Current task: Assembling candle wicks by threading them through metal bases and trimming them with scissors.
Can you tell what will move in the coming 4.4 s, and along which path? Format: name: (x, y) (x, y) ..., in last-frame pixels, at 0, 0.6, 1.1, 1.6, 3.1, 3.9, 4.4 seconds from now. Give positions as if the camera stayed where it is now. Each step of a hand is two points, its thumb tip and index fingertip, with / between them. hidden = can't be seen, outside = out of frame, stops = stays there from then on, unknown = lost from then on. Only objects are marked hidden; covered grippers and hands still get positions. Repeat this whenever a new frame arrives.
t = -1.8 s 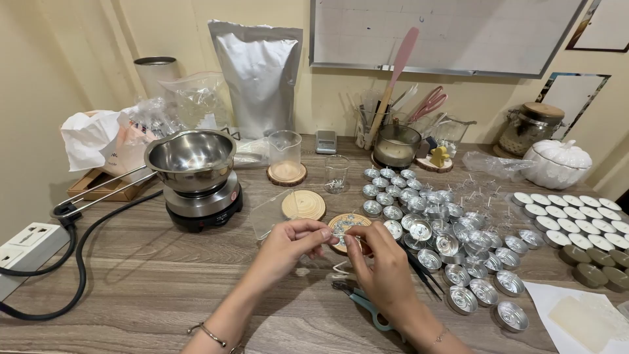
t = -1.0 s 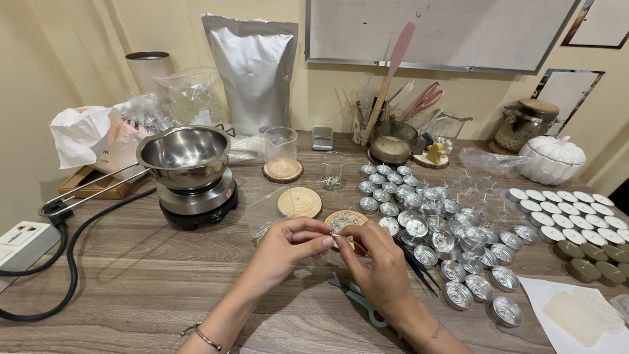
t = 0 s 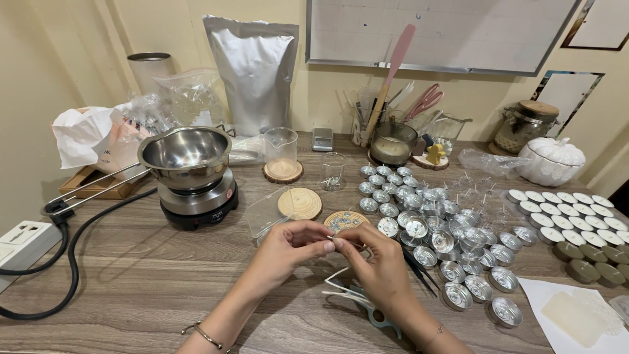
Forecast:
light blue scissors: (367, 305) (367, 305) (367, 305) (367, 305) (331, 266) (334, 270) (333, 275)
long white wick string: (339, 283) (335, 282) (337, 281) (332, 274) (317, 253) (319, 260) (321, 273)
small metal wick base: (331, 238) (334, 238) (333, 239) (326, 237) (312, 223) (316, 228) (317, 231)
left hand: (329, 246)/(334, 235) (330, 246)/(333, 234) (327, 245)/(331, 235) (321, 241)/(323, 237) (307, 227)/(308, 221) (310, 232)/(310, 227) (310, 235)/(310, 230)
right hand: (338, 245)/(337, 241) (337, 244)/(335, 239) (338, 243)/(338, 240) (346, 246)/(350, 228) (333, 267)/(317, 263) (335, 273)/(315, 265) (332, 278)/(314, 261)

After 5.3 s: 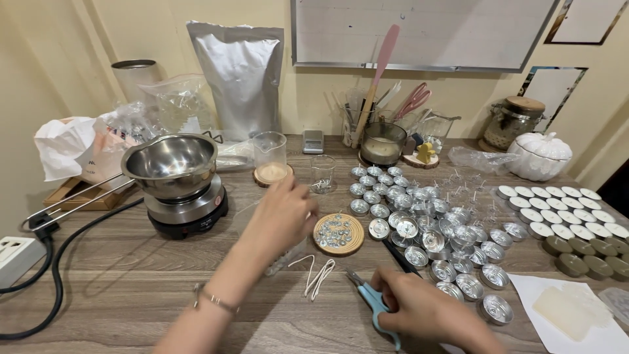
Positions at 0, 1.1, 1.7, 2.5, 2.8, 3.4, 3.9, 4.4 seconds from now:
light blue scissors: (374, 300) (366, 298) (342, 304) stops
long white wick string: (316, 276) (316, 276) (312, 278) (320, 246) (304, 242) (311, 216) (311, 217) hidden
left hand: (312, 217)/(310, 213) (296, 210)/(287, 202) (263, 232)/(266, 235) (296, 214)/(297, 208) (304, 218)/(307, 209) (299, 217)/(302, 207) (304, 221)/(306, 209) (307, 224)/(307, 212)
right hand: (381, 320)/(377, 288) (373, 313)/(369, 284) (314, 262)/(312, 256) (325, 215)/(323, 215) (323, 211)/(318, 210) (315, 218)/(320, 215) stops

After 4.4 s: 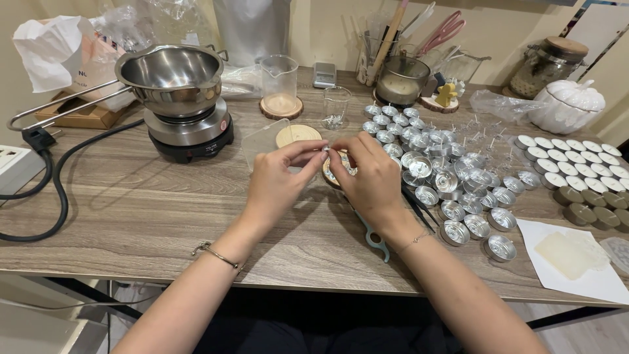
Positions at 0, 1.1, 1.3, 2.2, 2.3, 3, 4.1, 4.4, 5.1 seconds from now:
light blue scissors: (371, 233) (371, 233) (371, 233) (371, 233) (371, 233) (361, 224) (347, 212) (331, 200) (338, 195)
long white wick string: hidden (334, 184) (338, 184) (343, 189) (344, 189) (325, 194) (322, 197) (317, 188) (319, 193)
left hand: (323, 156)/(324, 144) (321, 153)/(325, 142) (321, 154)/(326, 143) (322, 156)/(323, 147) (322, 157)/(324, 147) (311, 152)/(313, 145) (311, 148)/(313, 143) (316, 154)/(318, 148) (318, 158)/(319, 152)
right hand: (331, 153)/(337, 149) (330, 151)/(328, 148) (331, 152)/(331, 150) (331, 154)/(330, 149) (332, 155)/(330, 150) (373, 239)/(374, 226) (347, 210)/(344, 187) (334, 200)/(328, 189) (339, 193)/(316, 189)

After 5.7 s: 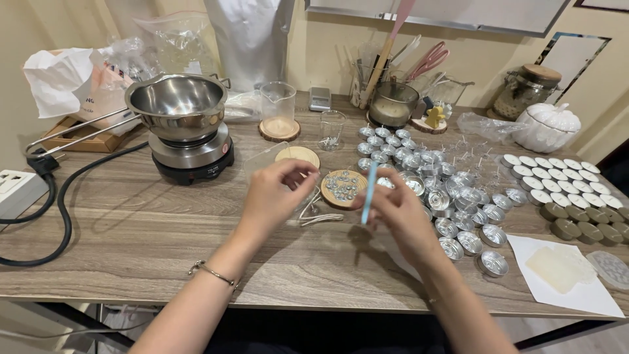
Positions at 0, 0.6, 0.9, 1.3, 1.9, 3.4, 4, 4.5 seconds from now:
light blue scissors: (370, 192) (377, 185) (374, 185) (370, 226) (374, 250) (387, 250) stops
long white wick string: (316, 213) (316, 213) (316, 213) (316, 213) (316, 213) (357, 214) (338, 213) (339, 215)
small metal wick base: hidden hidden hidden hidden hidden (323, 158) (288, 167) (296, 164)
left hand: (315, 177)/(314, 171) (328, 191)/(325, 182) (328, 189)/(323, 185) (311, 171)/(306, 164) (289, 197)/(284, 193) (321, 161)/(322, 158) (287, 169)/(284, 166) (295, 165)/(291, 163)
right hand: (361, 195)/(355, 178) (370, 189)/(378, 173) (368, 191)/(375, 174) (377, 232)/(368, 203) (386, 262)/(388, 251) (357, 162)/(355, 161) (345, 171)/(340, 163) (335, 183)/(332, 181)

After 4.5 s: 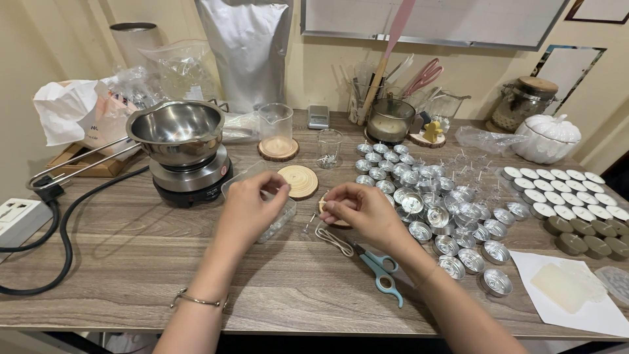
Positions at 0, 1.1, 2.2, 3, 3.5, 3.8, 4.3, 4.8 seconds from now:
light blue scissors: (379, 271) (379, 271) (379, 271) (369, 262) (360, 255) (338, 242) (331, 230) (334, 240)
long white wick string: (332, 237) (340, 234) (329, 230) (318, 226) (318, 238) (314, 227) stops
small metal wick base: (289, 186) (322, 198) (321, 199) (314, 191) (316, 190) (316, 193) (317, 197) (318, 200)
left hand: (288, 187)/(285, 184) (319, 202)/(321, 196) (318, 203)/(319, 194) (310, 194)/(311, 188) (310, 194)/(312, 188) (310, 197)/(311, 191) (313, 202)/(315, 194) (313, 204)/(315, 197)
right hand: (329, 204)/(325, 201) (327, 200)/(327, 196) (329, 201)/(327, 192) (384, 275)/(386, 262) (368, 273)/(361, 246) (340, 250)/(325, 239) (335, 233)/(315, 233) (331, 248)/(314, 235)

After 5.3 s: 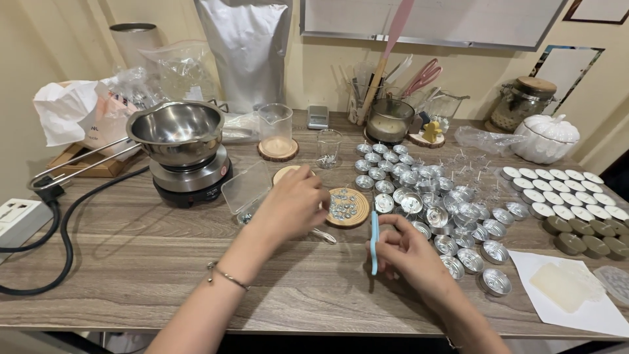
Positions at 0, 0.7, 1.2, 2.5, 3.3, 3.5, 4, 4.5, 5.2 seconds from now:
light blue scissors: (374, 241) (365, 248) (372, 264) stops
long white wick string: (323, 235) (323, 235) (323, 235) (382, 189) (383, 193) (380, 188) (350, 204) (347, 200) (361, 254)
left hand: (321, 212)/(320, 206) (321, 210)/(328, 199) (304, 210)/(300, 210) (306, 213)/(311, 213) (341, 181)/(340, 180) (291, 177)/(285, 175) (281, 208)/(283, 203) (280, 208)/(279, 205) (324, 202)/(330, 193)
right hand: (372, 247)/(371, 227) (366, 263)/(365, 235) (380, 276)/(382, 264) (386, 177)/(375, 176) (381, 183)/(373, 180) (380, 183)/(373, 172) (352, 196)/(345, 196) (347, 202)/(342, 197) (349, 200)/(343, 207)

